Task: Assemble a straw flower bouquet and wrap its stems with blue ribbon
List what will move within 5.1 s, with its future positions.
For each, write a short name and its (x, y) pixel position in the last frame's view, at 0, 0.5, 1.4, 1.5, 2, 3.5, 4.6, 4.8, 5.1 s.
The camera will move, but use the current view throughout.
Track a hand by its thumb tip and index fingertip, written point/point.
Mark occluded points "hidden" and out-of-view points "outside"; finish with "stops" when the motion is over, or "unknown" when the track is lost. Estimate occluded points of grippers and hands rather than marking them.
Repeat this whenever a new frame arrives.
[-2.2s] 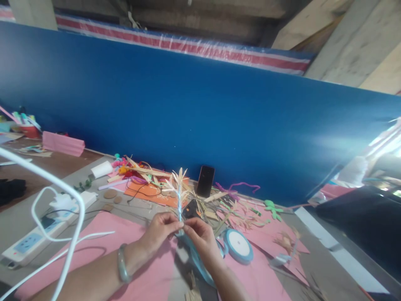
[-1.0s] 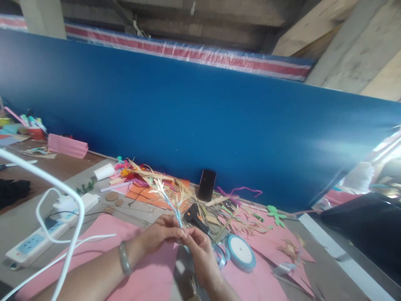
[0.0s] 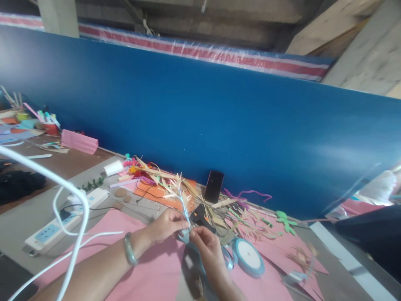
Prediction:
straw flower bouquet with blue-wrapped stems: (184, 204) (180, 201) (177, 199) (177, 199) (176, 198) (185, 209) (181, 204) (180, 202) (179, 199)
black hot glue gun: (200, 217) (200, 217) (200, 217) (200, 217) (200, 217) (210, 227) (215, 228) (212, 237) (209, 240)
loose light blue ribbon: (195, 254) (208, 264) (210, 265) (210, 265) (209, 264) (205, 269) (205, 265) stops
left hand: (191, 223)/(185, 232) (190, 222)/(183, 228) (187, 221)/(182, 224) (186, 220)/(181, 223) (185, 217)/(180, 223) (197, 229)/(189, 241) (189, 226)/(182, 235) (185, 221)/(179, 232) (183, 219)/(177, 229)
right hand: (191, 229)/(191, 238) (208, 219)/(206, 219) outside outside (250, 265)/(246, 268) (194, 234)/(199, 234) (204, 230)/(203, 236) (206, 241)/(208, 252) (204, 245)/(211, 260)

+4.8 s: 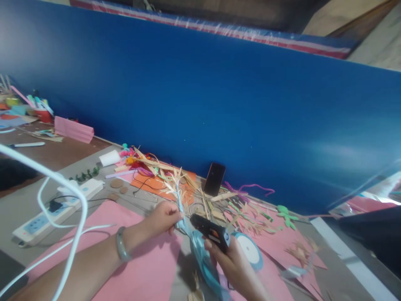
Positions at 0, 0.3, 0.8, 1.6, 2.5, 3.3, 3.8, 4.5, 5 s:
straw flower bouquet with blue-wrapped stems: (179, 195) (177, 192) (179, 193) (180, 193) (180, 193) (179, 192) (180, 192) (181, 201) (182, 209)
black hot glue gun: (211, 232) (207, 234) (204, 234) (201, 235) (201, 235) (200, 236) (199, 236) (201, 223) (201, 221)
loose light blue ribbon: (202, 259) (200, 260) (200, 261) (201, 263) (201, 264) (202, 265) (201, 264) (204, 265) (205, 270)
left hand: (183, 214)/(177, 225) (181, 212)/(175, 223) (182, 213)/(175, 223) (181, 214)/(177, 225) (181, 213)/(175, 224) (181, 214)/(177, 225) (181, 213)/(175, 223) (191, 222)/(183, 234) (192, 229)/(186, 239)
right hand: (204, 236)/(206, 247) (202, 240)/(209, 255) (201, 239)/(207, 250) (200, 240)/(207, 251) (200, 241)/(206, 250) (200, 242)/(206, 251) (201, 242)/(207, 252) (203, 230)/(202, 225) (195, 236)/(197, 244)

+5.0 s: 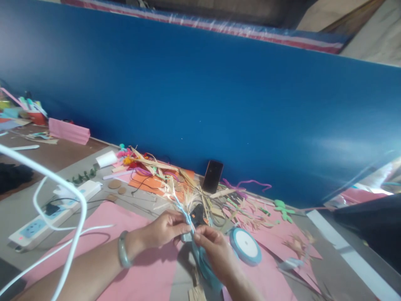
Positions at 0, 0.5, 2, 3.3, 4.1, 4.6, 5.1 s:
straw flower bouquet with blue-wrapped stems: (180, 207) (181, 208) (184, 213) (187, 205) (188, 205) (196, 204) (195, 204)
loose light blue ribbon: (204, 266) (208, 273) (194, 254) (205, 267) (206, 268) (203, 263) (205, 271)
left hand: (191, 226)/(185, 236) (193, 231)/(187, 242) (195, 243)/(189, 253) (191, 229)/(186, 232) (192, 227)/(188, 232) (193, 230)/(192, 224) (193, 223)/(187, 229)
right hand: (194, 233)/(197, 241) (199, 237)/(199, 244) (198, 253)/(192, 257) (191, 233)/(194, 243) (194, 231)/(194, 242) (196, 230)/(198, 239) (187, 237)/(191, 244)

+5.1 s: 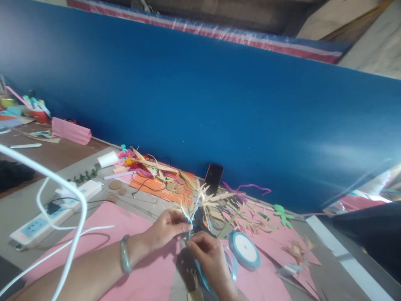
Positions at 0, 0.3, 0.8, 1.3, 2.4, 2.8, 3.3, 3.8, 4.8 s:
straw flower bouquet with blue-wrapped stems: (195, 207) (197, 212) (197, 210) (193, 212) (199, 213) (200, 214) (202, 213) (201, 219) (204, 218)
left hand: (193, 226)/(187, 232) (196, 231)/(188, 236) (190, 222)/(185, 218) (196, 229)/(185, 232) (189, 226)/(186, 228) (191, 224)/(187, 226) (195, 234)/(189, 225) (196, 235)/(192, 231) (197, 240)/(192, 229)
right hand: (187, 240)/(191, 247) (190, 237)/(191, 242) (194, 234)/(196, 243) (190, 237)/(193, 245) (194, 234)/(194, 239) (195, 234)/(195, 239) (196, 234)/(197, 237) (193, 237)/(192, 241) (197, 235)/(195, 238)

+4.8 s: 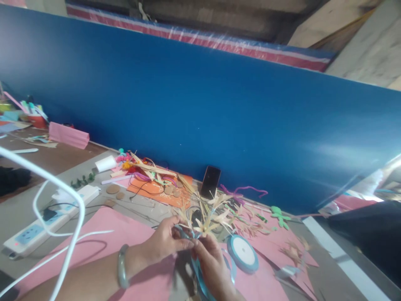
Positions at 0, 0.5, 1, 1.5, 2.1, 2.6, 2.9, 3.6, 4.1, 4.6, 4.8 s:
straw flower bouquet with blue-wrapped stems: (202, 222) (204, 220) (203, 222) (202, 219) (203, 218) (205, 223) stops
loose light blue ribbon: (199, 275) (204, 283) (204, 275) (205, 273) (205, 274) (206, 277) stops
left hand: (195, 244)/(190, 233) (197, 249)/(196, 257) (199, 243)/(195, 252) (200, 246)/(193, 252) (198, 245)/(196, 250) (198, 246)/(187, 254) (199, 249)/(186, 259) (200, 256)/(191, 263) (200, 259)/(195, 262) (200, 260)/(197, 262) (198, 254)/(195, 258)
right hand: (194, 238)/(193, 242) (196, 244)/(194, 242) (204, 232)/(202, 236) (204, 230)/(205, 250) (203, 231)/(201, 242) (202, 234)/(203, 228) (208, 230)/(211, 230) (207, 230)/(206, 233) (207, 231)/(206, 233) (206, 230)/(205, 232) (204, 233)/(204, 227)

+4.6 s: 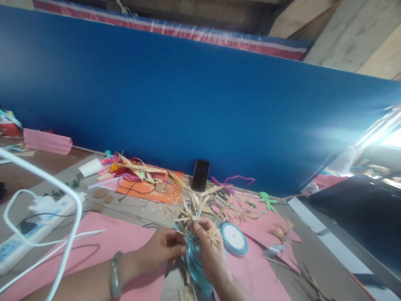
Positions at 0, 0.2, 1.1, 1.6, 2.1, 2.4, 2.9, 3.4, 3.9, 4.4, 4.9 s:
straw flower bouquet with blue-wrapped stems: (197, 217) (196, 215) (196, 216) (196, 215) (196, 216) (193, 218) (192, 220) (189, 224) (193, 218) (196, 217) (198, 216)
left hand: (190, 250)/(188, 253) (188, 245)/(186, 250) (190, 247)/(187, 252) (191, 247)/(186, 251) (182, 237)/(185, 222) (186, 225)/(187, 225) (189, 222)/(186, 226) (189, 225)/(186, 227) (187, 215)/(186, 220) (187, 239)/(188, 216) (195, 254)/(190, 242)
right hand: (194, 221)/(194, 223) (192, 224)/(192, 219) (195, 221)/(192, 224) (195, 220)/(193, 224) (194, 222)/(191, 225) (193, 223)/(189, 224) (192, 227)/(189, 229) (189, 230)/(187, 236) (193, 225)/(190, 228) (196, 220)/(192, 222) (198, 218)/(196, 219)

